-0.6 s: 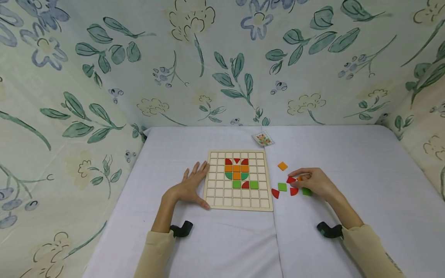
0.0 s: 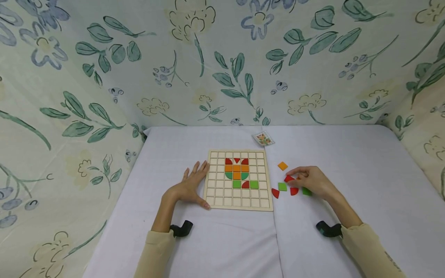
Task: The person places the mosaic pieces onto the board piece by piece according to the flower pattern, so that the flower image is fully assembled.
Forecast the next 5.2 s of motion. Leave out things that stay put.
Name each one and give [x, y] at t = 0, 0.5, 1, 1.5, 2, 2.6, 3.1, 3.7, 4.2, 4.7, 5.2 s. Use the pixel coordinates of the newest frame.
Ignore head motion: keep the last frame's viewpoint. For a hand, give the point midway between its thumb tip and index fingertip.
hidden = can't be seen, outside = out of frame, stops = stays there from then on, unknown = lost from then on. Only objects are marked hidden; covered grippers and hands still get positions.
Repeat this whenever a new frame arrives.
red quarter-circle tile: [289, 178] [265, 188] [257, 192] stops
right hand: [292, 180] [268, 190] [260, 194] [259, 194] [258, 193] [273, 185] [290, 182] [293, 172] [290, 169] stops

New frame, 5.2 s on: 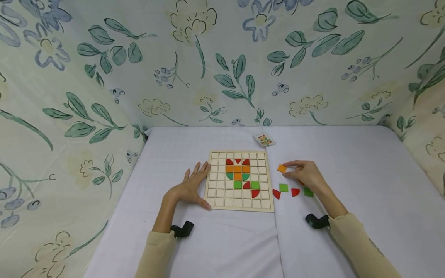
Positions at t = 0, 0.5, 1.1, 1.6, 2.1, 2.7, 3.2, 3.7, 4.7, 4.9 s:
orange square tile: [282, 168] [280, 168] [267, 177] [250, 192] [249, 194] stops
right hand: [289, 170] [287, 170] [273, 178] [255, 194] [255, 196] [254, 195] [252, 195] [261, 191] [290, 189] [290, 190]

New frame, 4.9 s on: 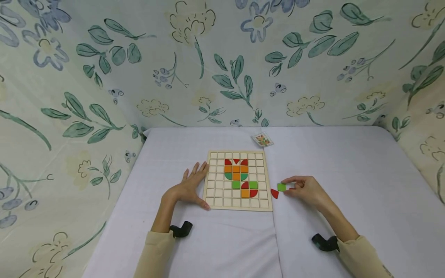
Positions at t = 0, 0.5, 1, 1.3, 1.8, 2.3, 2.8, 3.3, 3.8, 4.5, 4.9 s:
green square tile: [282, 187] [280, 187] [279, 186] [277, 182] [252, 186] [239, 192] stops
right hand: [288, 189] [287, 188] [287, 188] [284, 184] [258, 189] [245, 195] [243, 195] [242, 195] [258, 188] [301, 186] [316, 189]

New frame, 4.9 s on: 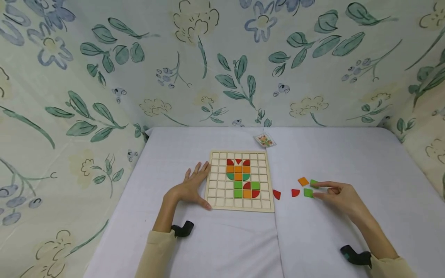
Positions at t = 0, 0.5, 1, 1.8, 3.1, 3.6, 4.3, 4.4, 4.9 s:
green square tile: [308, 192] [308, 192] [306, 191] [278, 186] [240, 202] stops
right hand: [318, 190] [317, 194] [314, 193] [285, 189] [247, 205] [245, 204] [253, 198] [260, 195] [299, 188]

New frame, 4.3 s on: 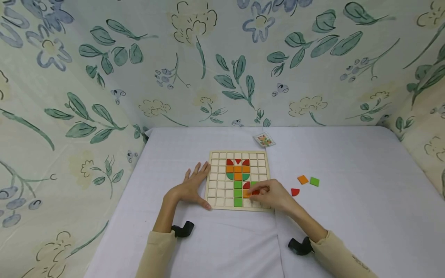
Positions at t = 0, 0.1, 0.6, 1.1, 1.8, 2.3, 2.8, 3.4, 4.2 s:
red quarter-circle tile: [295, 192] [295, 192] [295, 192] [295, 192] [293, 190] [292, 190] [289, 189] [290, 188] [284, 183]
right hand: [253, 197] [260, 195] [298, 187] [311, 194] [303, 190] [301, 189] [294, 191] [293, 190] [286, 184]

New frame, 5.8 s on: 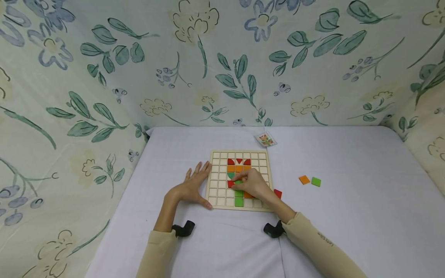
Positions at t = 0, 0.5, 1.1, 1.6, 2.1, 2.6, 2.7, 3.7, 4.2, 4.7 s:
right hand: [235, 186] [234, 186] [234, 186] [258, 181] [294, 178] [318, 181] [321, 181] [324, 184] stops

